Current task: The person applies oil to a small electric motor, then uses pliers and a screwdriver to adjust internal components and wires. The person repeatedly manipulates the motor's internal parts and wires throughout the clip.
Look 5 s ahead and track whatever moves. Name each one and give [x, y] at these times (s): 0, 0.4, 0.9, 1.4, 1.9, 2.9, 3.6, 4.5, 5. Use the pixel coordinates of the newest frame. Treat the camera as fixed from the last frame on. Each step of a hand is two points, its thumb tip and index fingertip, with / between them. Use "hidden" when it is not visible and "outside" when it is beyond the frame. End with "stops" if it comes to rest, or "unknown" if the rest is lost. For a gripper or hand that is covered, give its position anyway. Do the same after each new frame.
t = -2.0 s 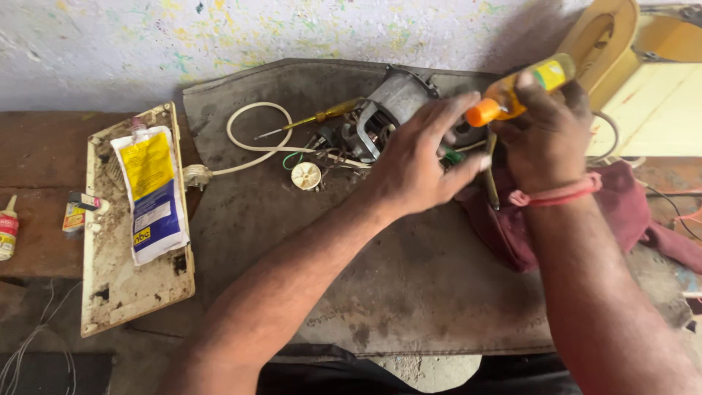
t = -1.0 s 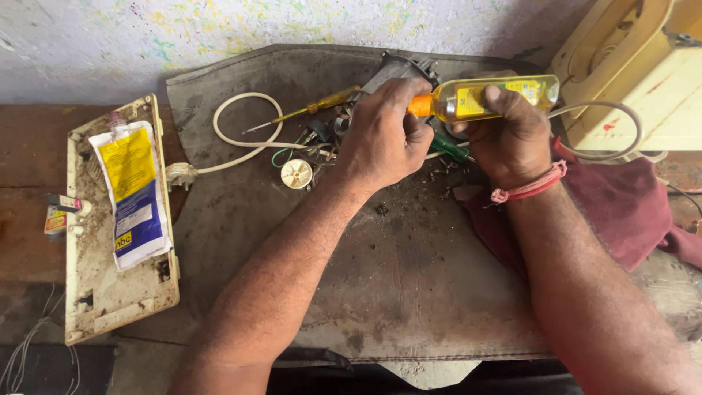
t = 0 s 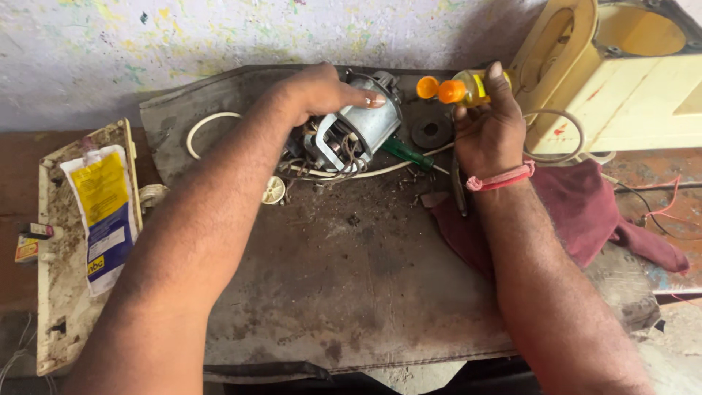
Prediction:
oil bottle with orange cap: [474, 87] [464, 89] [478, 81] [451, 100] [441, 101] [436, 102] [436, 103] [439, 103] [436, 96]
small metal electric motor: [356, 123] [355, 121] [344, 106] [334, 113] [331, 111] stops
left hand: [379, 106]/[342, 97] [377, 99]/[371, 99] [347, 86]/[321, 81] [355, 96]/[312, 98] [350, 94]/[309, 105] [351, 94]/[312, 104] [350, 95]/[312, 105] [349, 95]/[313, 106] [346, 97]/[312, 99]
right hand: [500, 68]/[483, 72] [493, 69]/[478, 75] [485, 72]/[517, 44] [437, 101]/[503, 59] [423, 114]/[505, 57] [421, 118]/[514, 61] [418, 120]/[516, 62] [418, 124]/[506, 66] [432, 102]/[485, 56]

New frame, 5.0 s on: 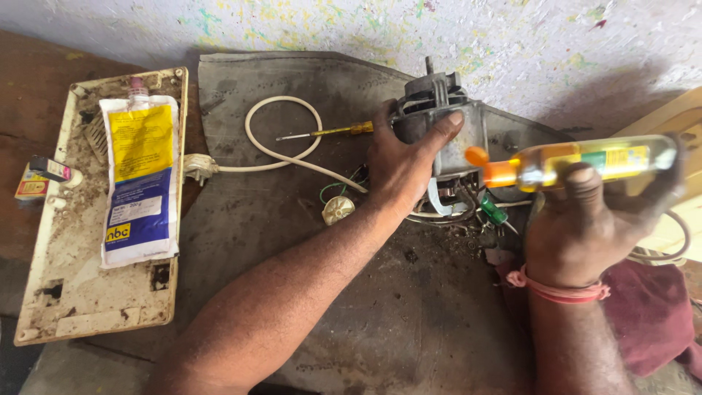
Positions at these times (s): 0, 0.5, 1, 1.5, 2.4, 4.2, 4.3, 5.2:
oil bottle with orange cap: [581, 162] [568, 171] [583, 166] [578, 148] [610, 195] hidden hidden outside
small metal electric motor: [445, 137] [456, 137] [461, 145] [455, 139] [452, 137] [456, 141] [457, 139] [457, 135]
left hand: [456, 122]/[394, 104] [479, 155]/[413, 75] [484, 163]/[426, 77] [477, 150]/[415, 78] [474, 145]/[415, 77] [481, 147]/[419, 77] stops
right hand: [589, 172]/[655, 139] [588, 152]/[577, 143] [599, 163]/[576, 143] [580, 152]/[566, 148] [589, 178]/[597, 145] unknown

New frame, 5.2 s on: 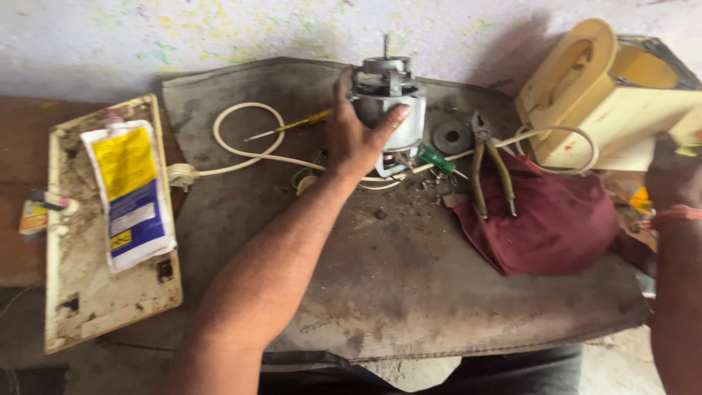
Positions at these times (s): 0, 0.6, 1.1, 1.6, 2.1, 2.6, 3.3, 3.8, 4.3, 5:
small metal electric motor: [388, 111] [415, 115] stops
left hand: [405, 113]/[349, 68] [427, 145]/[383, 65] [423, 135]/[381, 62] [425, 139]/[384, 63] [425, 142]/[386, 66] [424, 137]/[383, 64] stops
right hand: [653, 141]/[680, 124] [439, 115]/[435, 67] [452, 100]/[447, 65] [447, 111]/[451, 64] [445, 112]/[452, 68] [452, 97]/[457, 61] [444, 106]/[457, 63] [439, 107]/[456, 67] [443, 101]/[453, 71] [447, 99]/[458, 64]

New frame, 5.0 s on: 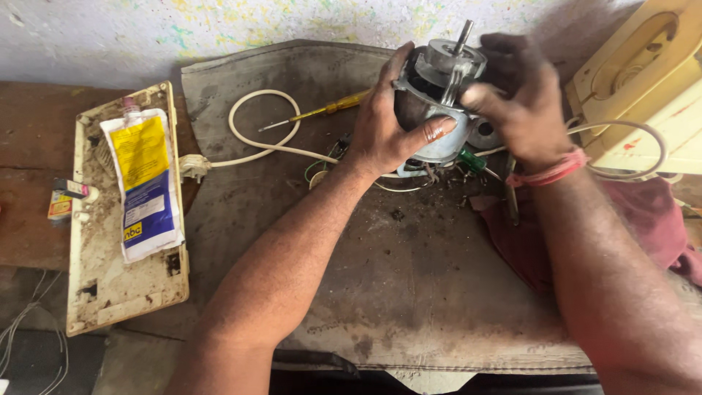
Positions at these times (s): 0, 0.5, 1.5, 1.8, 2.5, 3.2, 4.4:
small metal electric motor: [437, 105] [436, 105] [380, 82] [365, 87] [420, 135] [412, 137] [412, 137]
maroon cloth rag: [614, 222] [614, 222] [614, 222] [614, 222] [614, 222] [614, 222] [605, 209]
left hand: [446, 129]/[404, 47] [445, 127]/[404, 46] [352, 65]/[336, 30] [339, 51]/[344, 42] [423, 97]/[391, 94] [445, 83]/[399, 32] [543, 130]/[610, 143]
right hand: [477, 88]/[495, 46] [470, 96]/[484, 59] [453, 122]/[459, 118] [449, 148]/[457, 133] [479, 92]/[495, 84] [682, 209]/[692, 214] outside/[667, 113]

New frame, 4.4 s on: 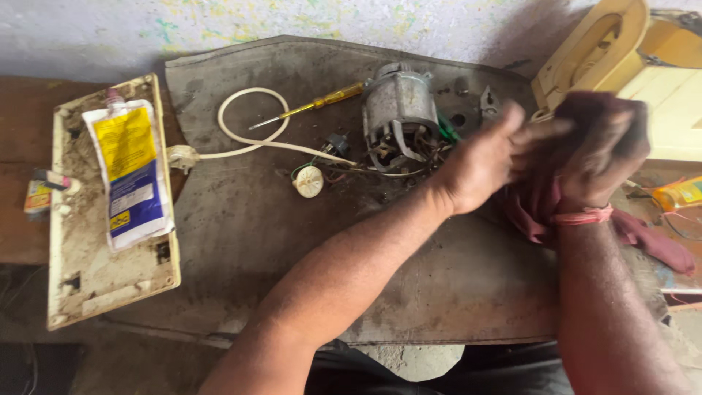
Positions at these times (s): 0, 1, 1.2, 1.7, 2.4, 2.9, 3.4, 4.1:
maroon cloth rag: [565, 176] [559, 192] [565, 197] [567, 183] [600, 190] [573, 183] stops
left hand: [510, 112]/[567, 125] [477, 105]/[543, 102] [490, 114]/[545, 124] [462, 86]/[515, 91] [407, 83]/[387, 44] [397, 79]/[384, 55] [394, 78]/[384, 62] [391, 81]/[381, 68]
right hand: [650, 93]/[610, 92] [507, 157]/[506, 126] [503, 177]/[508, 144] [599, 123]/[608, 100] [521, 153]/[527, 147] [441, 179]/[432, 168] [432, 176]/[436, 165] [436, 180]/[445, 172]

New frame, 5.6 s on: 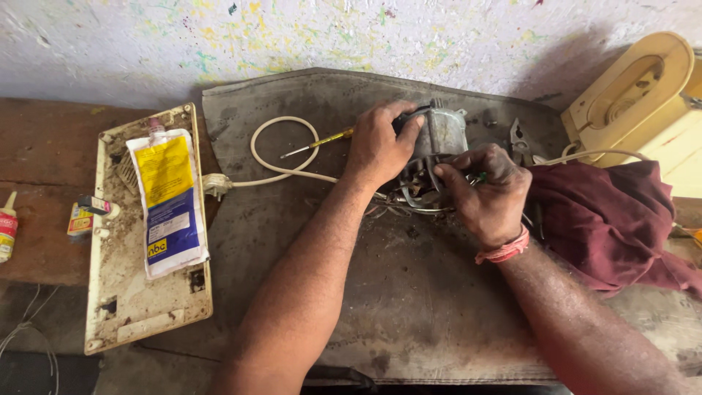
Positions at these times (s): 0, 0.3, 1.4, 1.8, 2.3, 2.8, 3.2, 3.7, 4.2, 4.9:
small metal electric motor: [433, 148] [433, 151] [432, 150] [441, 153] [439, 149] [444, 150] [436, 151] [432, 150] [425, 156] [422, 159]
pliers with olive handles: [519, 148] [519, 148] [519, 148] [519, 148] [519, 148] [519, 148] [519, 148] [519, 148] [519, 148] [568, 116]
left hand: [419, 118]/[411, 107] [418, 118]/[413, 105] [426, 124]/[420, 104] [449, 170]/[436, 155] [442, 170]/[433, 156] [453, 170]/[436, 149] [427, 109]/[403, 94] [434, 103]/[418, 101] [423, 107]/[389, 107] [420, 111]/[398, 95]
right hand: [440, 165]/[459, 168] [441, 162]/[460, 167] [481, 139]/[485, 143] [501, 131]/[506, 135] [511, 129]/[518, 132] [496, 139]/[505, 137] [472, 157]/[484, 153] [464, 155]/[477, 154] [497, 135]/[515, 129] [551, 128]/[574, 111]

